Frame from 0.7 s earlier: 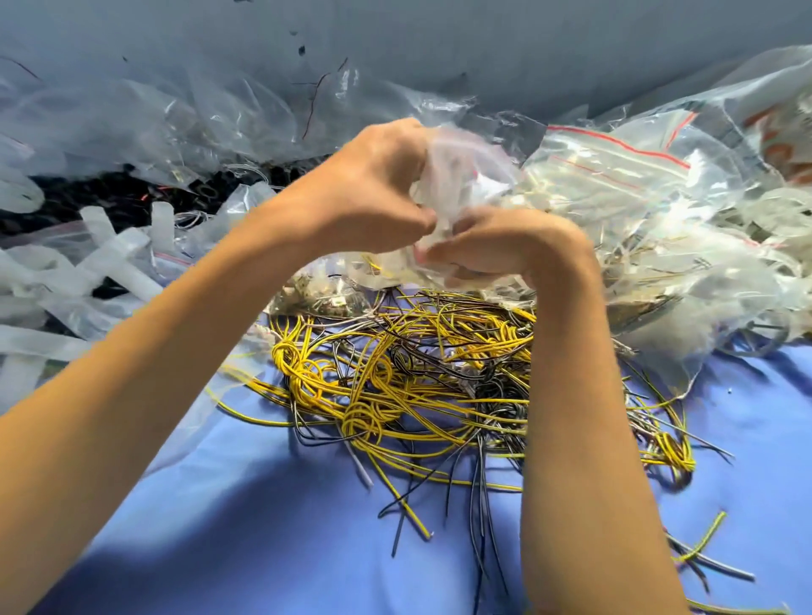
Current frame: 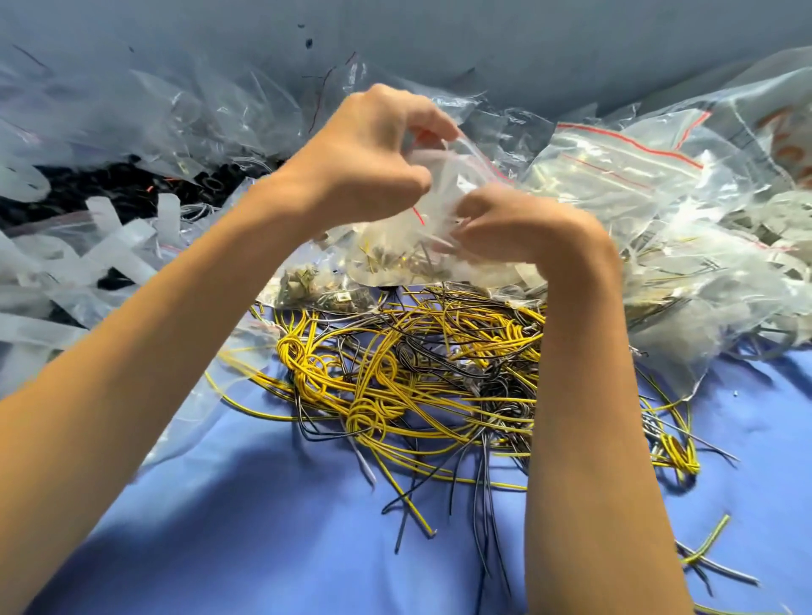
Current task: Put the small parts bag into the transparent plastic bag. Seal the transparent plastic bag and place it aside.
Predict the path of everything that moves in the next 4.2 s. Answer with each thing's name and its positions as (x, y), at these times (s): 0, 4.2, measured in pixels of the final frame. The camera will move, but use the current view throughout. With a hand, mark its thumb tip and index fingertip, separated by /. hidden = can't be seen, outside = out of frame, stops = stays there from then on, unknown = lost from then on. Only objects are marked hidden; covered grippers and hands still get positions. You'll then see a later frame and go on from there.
large clear zip bag of assorted parts: (412, 228) (286, 282)
small clear parts bag: (425, 235) (344, 294)
left hand: (404, 173)/(459, 139) (337, 197)/(366, 186)
right hand: (442, 240)/(451, 255) (401, 310)/(382, 303)

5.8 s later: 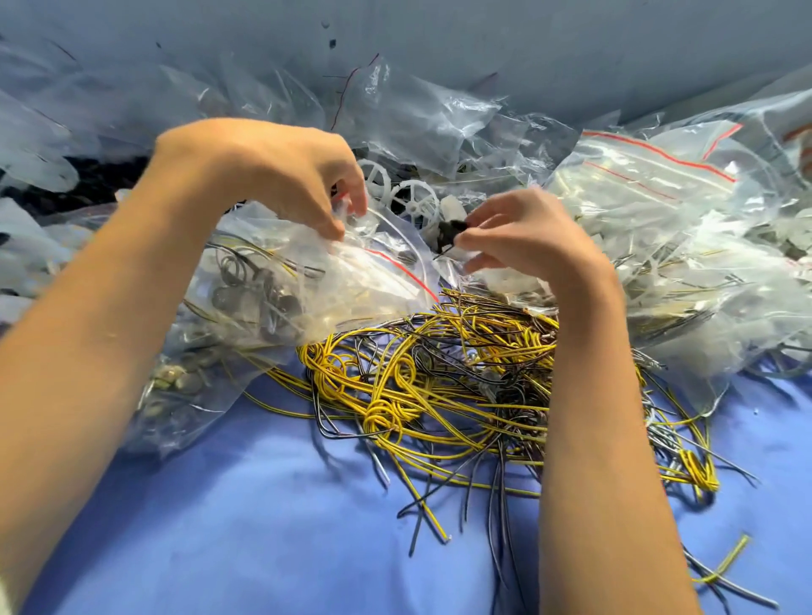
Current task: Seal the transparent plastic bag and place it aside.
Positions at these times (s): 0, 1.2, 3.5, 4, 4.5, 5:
large clear zip bag of assorted parts: (311, 279) (325, 236) (417, 139) (423, 171) (435, 196) (434, 202)
small clear parts bag: (343, 289) (343, 262) (438, 190) (449, 225) (459, 244) (457, 253)
left hand: (344, 242)/(363, 221) (367, 72)/(369, 86) (327, 8)/(327, 49) (336, 27)/(340, 31) (362, 65)/(359, 62) (389, 65)/(389, 69)
right hand: (457, 244)/(455, 239) (417, 257)/(431, 258) (564, 48)/(570, 61) (562, 93)/(567, 111) (581, 101)/(582, 121) (559, 108)/(549, 118)

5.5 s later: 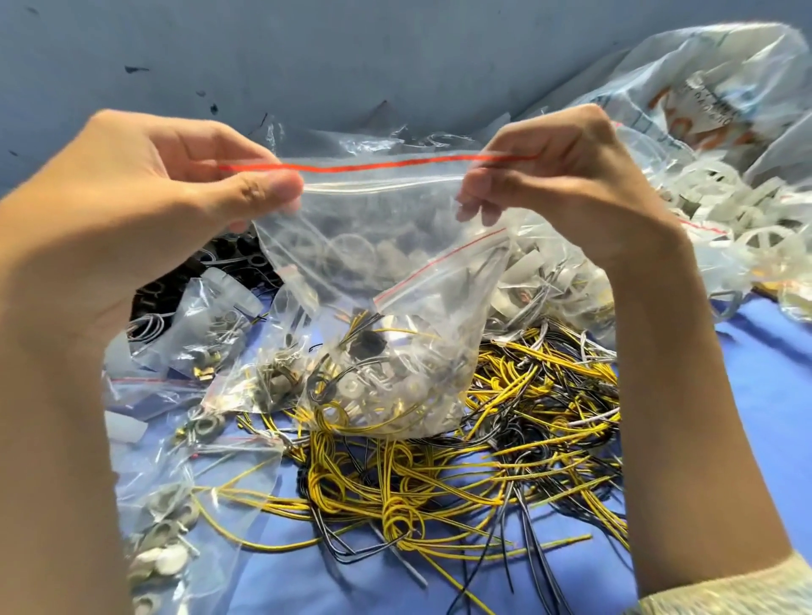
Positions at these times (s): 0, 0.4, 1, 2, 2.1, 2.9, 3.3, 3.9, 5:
large clear zip bag of assorted parts: (387, 298) (405, 311) (387, 330) (375, 335) (375, 335) (379, 323) (373, 327) (366, 318) (370, 303)
small clear parts bag: (425, 336) (429, 339) (417, 336) (413, 338) (414, 338) (419, 335) (413, 335) (408, 343) (405, 337)
left hand: (290, 180)/(290, 170) (326, 208)/(321, 202) (376, 220)/(375, 217) (341, 223)/(376, 200) (330, 231)/(375, 203) (314, 244)/(341, 232) (336, 224)/(348, 219) (368, 197)/(362, 194) (332, 187)/(316, 151)
right hand: (457, 187)/(451, 189) (453, 189)/(453, 201) (410, 209)/(415, 211) (410, 210)/(402, 209) (410, 215)/(401, 213) (452, 193)/(450, 176) (453, 181)/(455, 164) (396, 230)/(407, 216) (402, 199)/(430, 204)

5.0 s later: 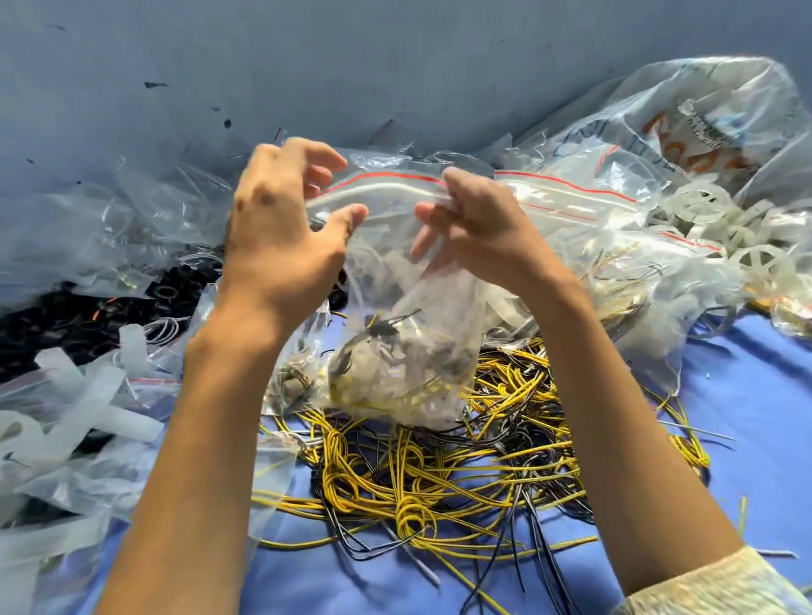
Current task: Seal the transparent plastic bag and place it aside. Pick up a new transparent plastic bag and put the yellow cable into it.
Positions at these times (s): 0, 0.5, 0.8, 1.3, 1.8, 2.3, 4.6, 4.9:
large clear zip bag of assorted parts: (400, 304) (449, 267) (445, 281) (466, 275) (574, 247) stops
clear zip bag with red stripe: (328, 171) (328, 171) (328, 171) (328, 171) (301, 143) hidden hidden hidden
left hand: (356, 200)/(342, 166) (361, 256)/(382, 242) (408, 289)/(414, 295) (431, 315)/(427, 323) (412, 301)/(411, 309) (294, 196)/(310, 225) (411, 250)/(415, 225) (328, 254)/(323, 231)
right hand: (418, 212)/(445, 217) (417, 205)/(421, 165) (377, 251)/(409, 232) (409, 234)/(428, 242) (348, 209)/(358, 214) (379, 192)/(372, 219) (405, 222)/(428, 206) (449, 278)/(449, 252)

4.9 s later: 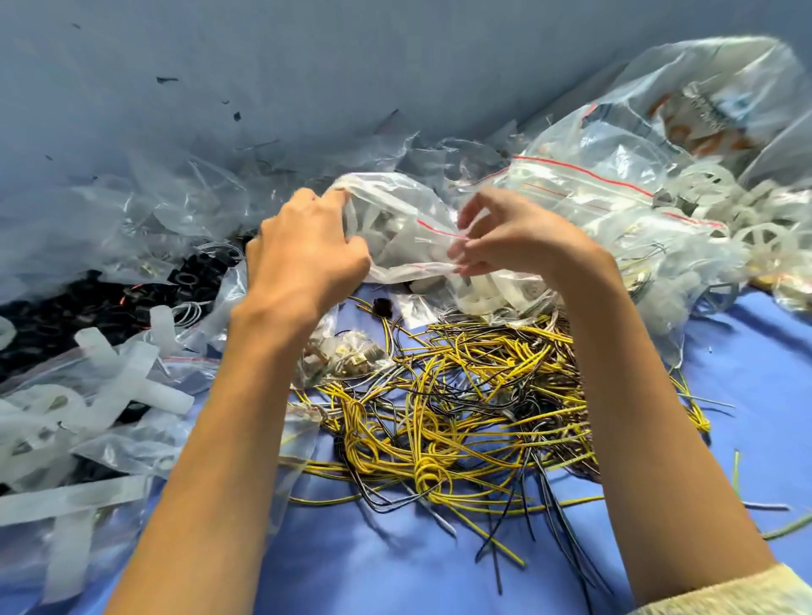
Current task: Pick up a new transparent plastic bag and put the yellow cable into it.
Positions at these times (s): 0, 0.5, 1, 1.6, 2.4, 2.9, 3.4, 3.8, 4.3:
clear zip bag with red stripe: (396, 228) (371, 223) (336, 234) (415, 255) (392, 246) (401, 241) (372, 197) (378, 199) (379, 190)
knotted yellow cable: (431, 473) (431, 473) (431, 473) (431, 473) (426, 418) (431, 347) (405, 286) (390, 265) (388, 256)
left hand: (344, 234)/(338, 213) (297, 230)/(323, 192) (345, 318)/(292, 225) (406, 294)/(414, 265) (408, 293)/(391, 303) (434, 338)/(382, 339) (395, 253)/(376, 280) (370, 224)/(354, 268) (382, 220)/(397, 264)
right hand: (458, 256)/(458, 231) (448, 228)/(405, 218) (442, 266)/(435, 272) (471, 342)/(441, 329) (435, 310)/(420, 309) (453, 249)/(452, 244) (407, 219)/(404, 193) (365, 294)/(394, 284) (367, 247)/(385, 279)

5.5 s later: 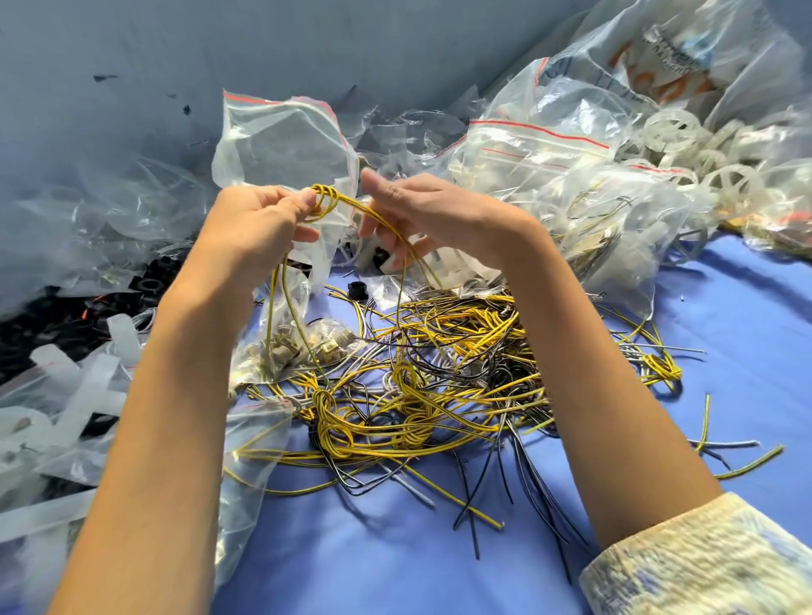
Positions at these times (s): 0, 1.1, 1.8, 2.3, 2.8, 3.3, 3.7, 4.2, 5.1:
clear zip bag with red stripe: (285, 158) (303, 164) (277, 145) (295, 158) (310, 142) (403, 236) (404, 240) (402, 244) (366, 232)
knotted yellow cable: (322, 203) (327, 196) (315, 151) (329, 159) (330, 163) (387, 214) (404, 241) (391, 269) (382, 259)
left hand: (312, 187)/(324, 208) (343, 210)/(351, 216) (319, 153)/(329, 170) (325, 161)/(323, 179) (266, 189)/(274, 128) (348, 256)/(394, 178) (371, 241)/(413, 190) (359, 240)/(404, 193) (311, 234)/(364, 184)
right hand: (359, 178)/(364, 241) (366, 166)/(344, 170) (346, 175)/(311, 186) (351, 157)/(336, 198) (352, 165)/(346, 148) (406, 194)/(391, 211) (411, 268)/(379, 254) (406, 306)/(372, 257) (399, 256)/(371, 250)

